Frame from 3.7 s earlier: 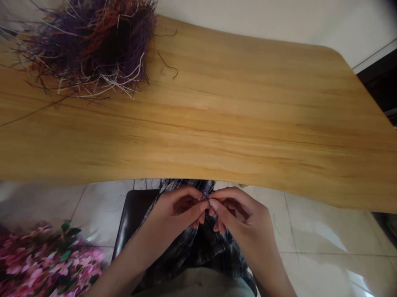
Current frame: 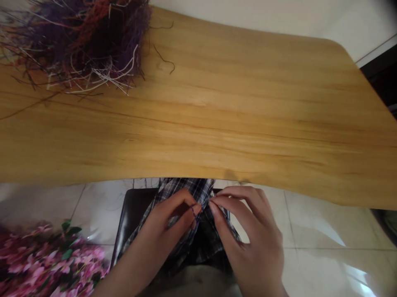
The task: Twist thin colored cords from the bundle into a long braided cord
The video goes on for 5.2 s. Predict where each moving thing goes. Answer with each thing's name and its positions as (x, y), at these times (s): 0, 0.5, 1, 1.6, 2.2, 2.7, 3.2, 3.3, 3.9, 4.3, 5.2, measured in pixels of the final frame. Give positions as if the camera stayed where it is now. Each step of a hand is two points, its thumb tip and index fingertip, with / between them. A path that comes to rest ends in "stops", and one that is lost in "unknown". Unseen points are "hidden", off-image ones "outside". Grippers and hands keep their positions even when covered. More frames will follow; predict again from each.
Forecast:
thin purple braided cord: (195, 208) (183, 201) (185, 213) (147, 203) hidden hidden hidden hidden hidden hidden hidden
left hand: (198, 205)/(194, 223) (190, 192)/(190, 210) (189, 201)/(191, 216) (144, 202)/(150, 223) unknown
right hand: (218, 205)/(210, 206) (195, 243)/(191, 251) (204, 231)/(202, 245) (191, 284)/outside unknown

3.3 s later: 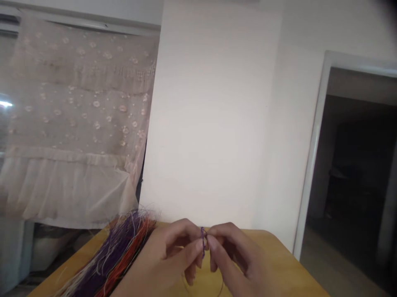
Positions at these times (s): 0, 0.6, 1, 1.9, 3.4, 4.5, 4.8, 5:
thin purple braided cord: (203, 240) (205, 228) (206, 235) (233, 214) (203, 226) (193, 235) (192, 232) (192, 232)
left hand: (206, 237)/(202, 254) (201, 231)/(199, 247) (203, 237)/(205, 251) (226, 269)/(234, 258) (204, 226)/(202, 241) (203, 226)/(198, 239) (202, 225)/(192, 237) (202, 223)/(194, 237)
right hand: (210, 235)/(204, 245) (211, 234)/(208, 247) (208, 230)/(209, 244) (237, 212)/(233, 220) (207, 226)/(205, 228) (204, 231)/(203, 234) (208, 228)/(203, 236) (211, 231)/(207, 240)

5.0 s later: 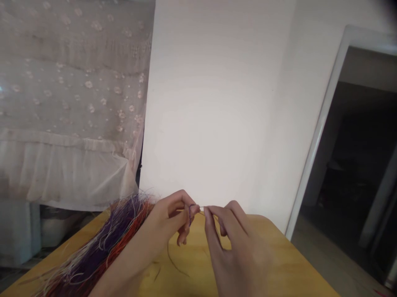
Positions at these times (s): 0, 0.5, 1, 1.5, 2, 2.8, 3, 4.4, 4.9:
thin purple braided cord: (190, 211) (178, 196) (180, 194) (190, 206) (193, 206) (192, 213) (189, 218) (225, 198) (197, 205)
left hand: (201, 203)/(192, 216) (183, 188)/(181, 194) (186, 192)/(182, 192) (201, 203)/(193, 201) (198, 208)/(199, 206) (196, 214)/(195, 219) (194, 217)/(193, 222) (213, 233)/(232, 225) (194, 201)/(198, 204)
right hand: (210, 210)/(205, 219) (191, 247)/(181, 255) (203, 215)/(198, 214) (198, 211)/(198, 212) (203, 210)/(198, 211) (199, 213)/(199, 218) (197, 215)/(197, 219) (227, 193)/(227, 199) (198, 208)/(200, 214)

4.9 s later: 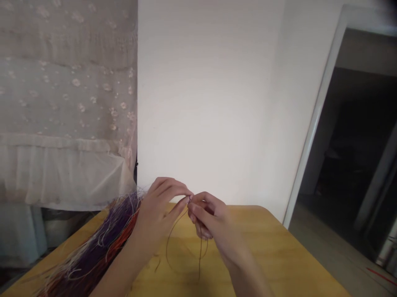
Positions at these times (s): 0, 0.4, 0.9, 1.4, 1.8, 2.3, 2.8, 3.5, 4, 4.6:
thin purple braided cord: (190, 199) (181, 203) (193, 196) (193, 199) (194, 198) (192, 196) (191, 197) (188, 201) (164, 182) (183, 191)
left hand: (187, 195)/(191, 198) (179, 185)/(182, 197) (188, 198)/(187, 216) (197, 207)/(196, 222) (190, 201)/(188, 215) (193, 201)/(193, 208) (191, 200)/(191, 208) (192, 203)/(189, 209) (168, 183)/(168, 187) (185, 193)/(185, 197)
right hand: (190, 202)/(193, 207) (182, 211)/(186, 217) (194, 199)/(195, 207) (195, 197)/(196, 204) (196, 198)/(197, 204) (195, 198)/(196, 204) (194, 202)/(195, 201) (205, 196)/(201, 193) (172, 261)/(157, 256) (197, 202)/(196, 209)

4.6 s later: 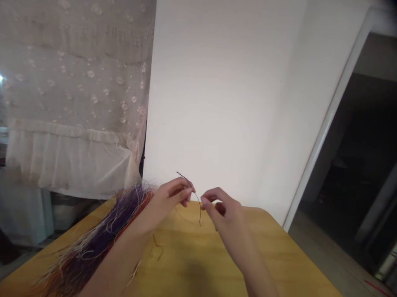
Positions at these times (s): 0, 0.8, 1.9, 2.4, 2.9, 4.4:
thin purple braided cord: (192, 186) (199, 190) (205, 191) (226, 185) (219, 185) (200, 198)
left hand: (194, 188)/(194, 193) (199, 192)/(198, 199) (198, 195)/(199, 203) (220, 223)/(235, 220) (204, 203)/(205, 195) (204, 197)/(200, 203)
right hand: (205, 198)/(204, 205) (206, 195)/(207, 205) (204, 191)/(205, 200) (226, 185)/(224, 194) (218, 184)/(219, 193) (210, 199)/(206, 201)

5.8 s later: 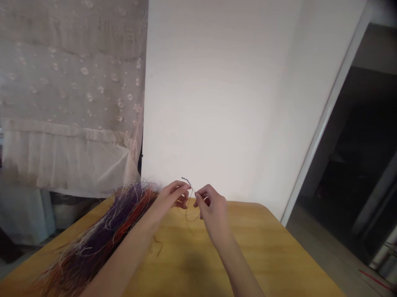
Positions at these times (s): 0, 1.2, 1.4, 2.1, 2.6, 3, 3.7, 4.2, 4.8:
thin purple braided cord: (191, 187) (195, 191) (195, 192) (207, 186) (245, 178) (199, 192) (197, 192) (194, 195) (167, 177)
left hand: (191, 186)/(192, 191) (193, 193)/(193, 199) (194, 194)/(193, 201) (203, 199)/(208, 198) (199, 207)/(202, 217) (198, 195)/(198, 197) (194, 193)/(195, 196) (195, 195)/(193, 200) (169, 175)/(167, 178)
right hand: (196, 193)/(196, 201) (196, 192)/(197, 196) (196, 192)/(197, 196) (208, 185)/(209, 191) (241, 178)/(243, 182) (201, 190)/(202, 195) (202, 190)/(205, 188) (202, 194)/(199, 193) (192, 218)/(184, 219)

